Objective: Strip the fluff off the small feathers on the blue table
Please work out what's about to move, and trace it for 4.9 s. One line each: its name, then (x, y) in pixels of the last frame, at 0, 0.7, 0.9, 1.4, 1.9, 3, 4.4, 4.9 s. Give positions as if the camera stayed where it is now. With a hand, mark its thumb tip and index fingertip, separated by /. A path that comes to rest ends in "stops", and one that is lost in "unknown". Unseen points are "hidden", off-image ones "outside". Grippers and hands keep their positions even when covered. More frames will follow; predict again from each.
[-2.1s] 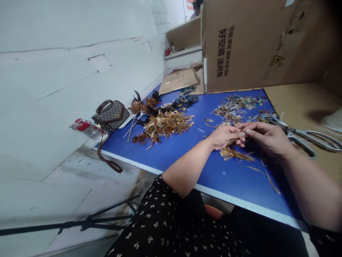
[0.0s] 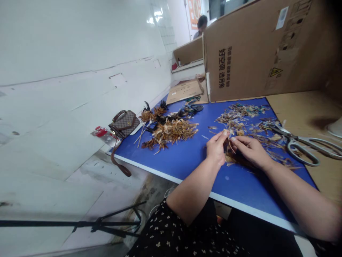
small bunch of brown feathers: (229, 140) (227, 139) (219, 137) (229, 137) (236, 143) (233, 143) hidden hidden
left hand: (228, 130)/(227, 132) (225, 129)/(224, 132) (217, 128)/(217, 131) (232, 134)/(231, 135) (239, 138)/(237, 143) (237, 139)/(235, 147) (279, 214)/(264, 210) (272, 204)/(271, 204)
right hand: (231, 141)/(235, 151) (231, 143)/(232, 148) (232, 141)/(235, 146) (232, 145)/(237, 150) (238, 138)/(238, 143) (236, 142)/(233, 142) stops

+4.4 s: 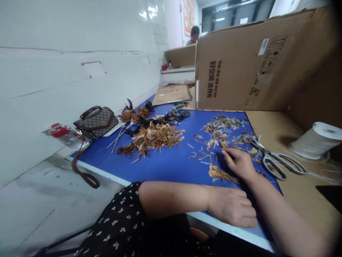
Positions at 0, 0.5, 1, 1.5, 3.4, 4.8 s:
large silver scissors: (270, 156) (270, 156) (270, 156) (270, 156) (318, 220) (299, 202)
left hand: (257, 232)/(243, 226) (250, 220)/(249, 219) (245, 210)/(255, 215) (247, 212)/(254, 218) (244, 205)/(254, 209) (249, 212)/(257, 215)
right hand: (223, 152)/(220, 152) (222, 153)/(219, 153) (262, 133)/(267, 138) (269, 124)/(273, 127) (299, 184)/(312, 190) unknown

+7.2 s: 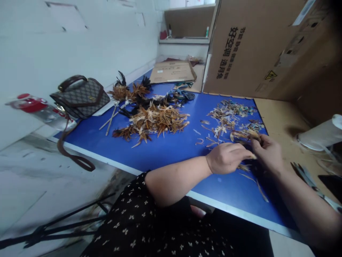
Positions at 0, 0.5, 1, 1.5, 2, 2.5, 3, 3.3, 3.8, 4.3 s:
small bunch of brown feathers: (253, 156) (229, 132) (233, 138) (227, 134) (239, 144) (239, 145) (241, 141) (240, 140) (241, 142) (241, 145)
thin translucent white ribbon: hidden hidden hidden hidden hidden outside outside outside outside (311, 148)
left hand: (247, 160)/(254, 161) (235, 130)/(229, 137) (237, 137)/(234, 140) (231, 132)/(228, 135) (242, 144)/(239, 147) (246, 144)/(237, 146) (246, 147)/(239, 150) (245, 146)/(239, 150) (246, 148)/(239, 151) (243, 147)/(237, 151)

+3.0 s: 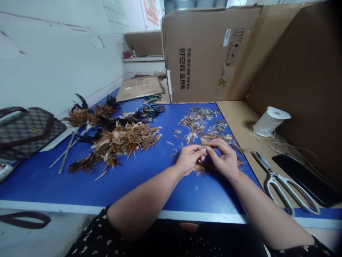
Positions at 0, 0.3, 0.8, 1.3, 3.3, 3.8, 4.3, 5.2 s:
small bunch of brown feathers: (205, 144) (204, 144) (205, 145) (207, 147) (215, 158) (210, 155) (199, 142) (204, 147)
thin translucent white ribbon: (278, 143) (278, 143) (278, 143) (255, 137) (218, 158) (216, 154) (197, 142) (205, 151)
left hand: (209, 149)/(206, 153) (208, 148)/(206, 152) (209, 150)/(207, 154) (208, 149)/(206, 153) (216, 158)/(219, 160) (210, 153)/(213, 157) (198, 137)/(199, 142) (204, 145)/(203, 149)
right hand: (207, 147)/(206, 147) (207, 147)/(203, 146) (207, 149)/(205, 150) (252, 142)/(252, 144) (221, 159)/(227, 157) (231, 156)/(233, 153) unknown

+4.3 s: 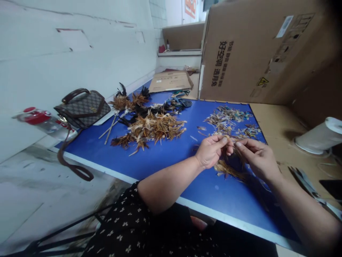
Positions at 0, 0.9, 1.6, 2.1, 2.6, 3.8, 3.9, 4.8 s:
small bunch of brown feathers: (231, 143) (234, 149) (233, 156) (234, 156) (232, 156) (233, 149) (231, 148) (228, 154)
thin translucent white ribbon: (235, 142) (238, 153) (236, 159) (239, 159) (235, 157) (236, 152) (234, 152) hidden
left hand: (231, 138)/(231, 143) (235, 147)/(231, 152) (242, 156)/(230, 160) (241, 157)/(234, 161) (232, 156)/(230, 161) (236, 150)/(231, 154) (235, 148)/(230, 152) (232, 146)/(230, 146)

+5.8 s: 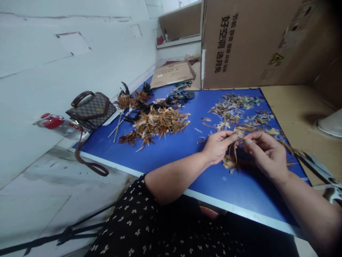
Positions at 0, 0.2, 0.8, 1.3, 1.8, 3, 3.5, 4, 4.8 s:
small bunch of brown feathers: (237, 142) (237, 143) (236, 143) (236, 144) (245, 140) (250, 150) (248, 152) (243, 153) (241, 155)
left hand: (241, 135)/(238, 135) (241, 135)/(237, 136) (241, 136)/(238, 134) (244, 137)/(241, 134) (247, 142)/(243, 133) (244, 146)/(254, 148) (249, 145)/(248, 144) (249, 146)/(244, 146) (253, 159)/(242, 155)
right hand: (244, 141)/(245, 141) (241, 140)/(243, 139) (242, 141)/(241, 138) (242, 141)/(240, 139) (246, 140)/(246, 142) (245, 140)/(245, 143) (247, 141)/(247, 142) (245, 142)/(246, 146) (242, 147)/(246, 153)

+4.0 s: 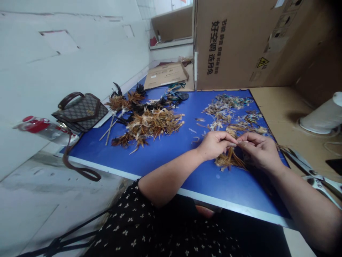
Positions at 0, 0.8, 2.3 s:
left hand: (240, 144)/(235, 144) (244, 156)/(234, 153) (237, 146)/(228, 142)

